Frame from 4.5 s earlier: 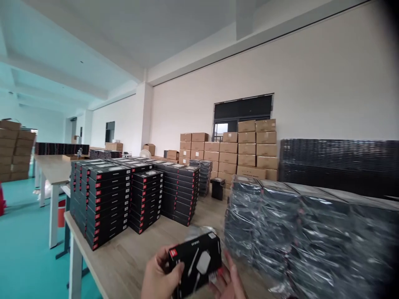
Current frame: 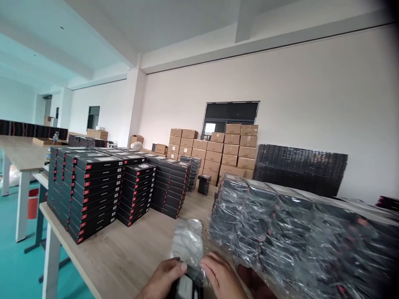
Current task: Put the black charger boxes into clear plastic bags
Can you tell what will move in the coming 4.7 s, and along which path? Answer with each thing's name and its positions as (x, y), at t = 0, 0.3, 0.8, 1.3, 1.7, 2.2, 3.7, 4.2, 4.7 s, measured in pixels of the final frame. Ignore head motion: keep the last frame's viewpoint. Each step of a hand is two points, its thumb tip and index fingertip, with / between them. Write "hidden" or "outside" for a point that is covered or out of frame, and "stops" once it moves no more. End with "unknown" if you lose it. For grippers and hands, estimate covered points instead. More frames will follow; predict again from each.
black charger box: (187, 285) (189, 286) (183, 289) (184, 291) (181, 295) outside outside outside outside
clear plastic bag: (192, 252) (193, 257) (189, 253) (189, 252) (196, 251) (189, 258) (187, 261) (182, 261) (181, 259)
right hand: (203, 261)/(201, 273) (200, 270)/(196, 281) (191, 285)/(189, 286) (202, 277)/(200, 273) (215, 262)/(212, 265) (192, 276)/(193, 288) (199, 290)/(193, 277) (205, 271)/(205, 279) (201, 283)/(197, 288)

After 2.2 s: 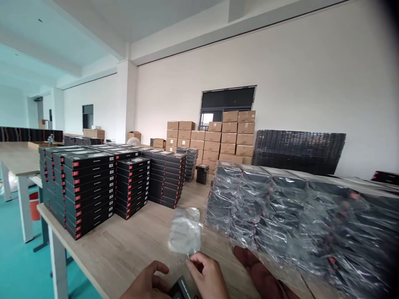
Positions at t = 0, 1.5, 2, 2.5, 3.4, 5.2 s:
black charger box: (181, 292) (178, 290) (179, 291) (170, 283) (171, 267) (185, 256)
clear plastic bag: (186, 243) (184, 246) (179, 247) (178, 245) (181, 242) (186, 248)
left hand: outside/(168, 273) (167, 288)/(177, 277) (165, 294)/(175, 282) (161, 274)/(167, 264) (161, 254)/(164, 245) (170, 286)/(172, 273)
right hand: (188, 259)/(190, 270) (196, 271)/(190, 260) (201, 254)/(201, 261) (198, 265)/(194, 270) (190, 256)/(191, 262) (195, 257)/(193, 250)

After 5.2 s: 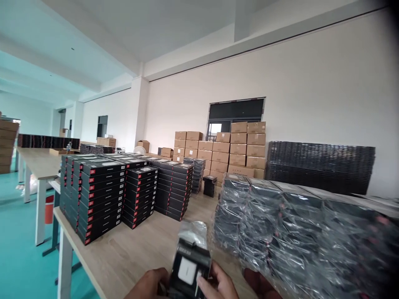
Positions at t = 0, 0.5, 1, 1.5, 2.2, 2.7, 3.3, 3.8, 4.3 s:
black charger box: (189, 271) (199, 269) (200, 270) (201, 270) (201, 269) (176, 248) (200, 270) stops
clear plastic bag: (190, 262) (199, 269) (200, 270) (200, 272) (200, 273) (177, 260) (199, 274) (199, 275) (195, 277)
left hand: outside/(174, 289) (184, 297)/(174, 295) (178, 283)/(181, 258) (180, 278)/(187, 273) outside/(190, 298) (178, 259)/(179, 258) (193, 290)/(189, 260) (181, 288)/(181, 246) (180, 283)/(186, 268)
right hand: (199, 272)/(197, 264) (210, 260)/(205, 258) unknown

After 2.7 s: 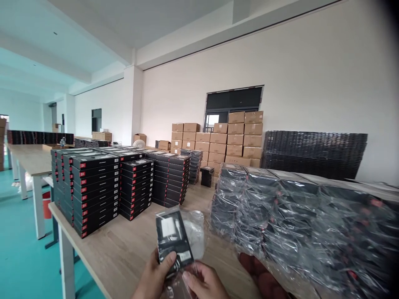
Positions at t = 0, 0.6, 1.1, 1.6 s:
black charger box: (174, 240) (199, 260) (199, 258) (196, 260)
clear plastic bag: (175, 252) (197, 264) (197, 265) (193, 267)
left hand: (176, 251)/(177, 249) (191, 280)/(188, 251) (178, 280)/(179, 238) (177, 275)/(184, 259)
right hand: (183, 267)/(183, 273) (209, 244)/(202, 248) (210, 245)/(199, 244) (206, 248)/(193, 246)

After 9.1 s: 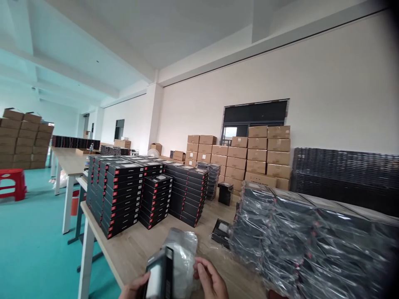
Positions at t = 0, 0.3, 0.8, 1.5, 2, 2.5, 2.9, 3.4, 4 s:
black charger box: (158, 276) (108, 282) (157, 283) outside outside outside outside outside outside
clear plastic bag: (183, 262) (174, 257) (182, 255) (209, 271) (206, 272) (208, 268) (211, 268) (210, 271) (210, 274)
left hand: (153, 270)/(162, 260) (131, 260)/(143, 248) (148, 273)/(155, 250) (204, 295)/outside (198, 294)/outside (197, 292)/outside (189, 294)/(188, 288) outside/(176, 290) outside/(180, 285)
right hand: (196, 259)/(191, 259) (172, 258)/(172, 260) (195, 247)/(195, 254) (210, 285)/(205, 289) (204, 291)/outside (216, 287)/(211, 282) (218, 272)/(215, 276) (203, 282)/(203, 291) (197, 284)/outside

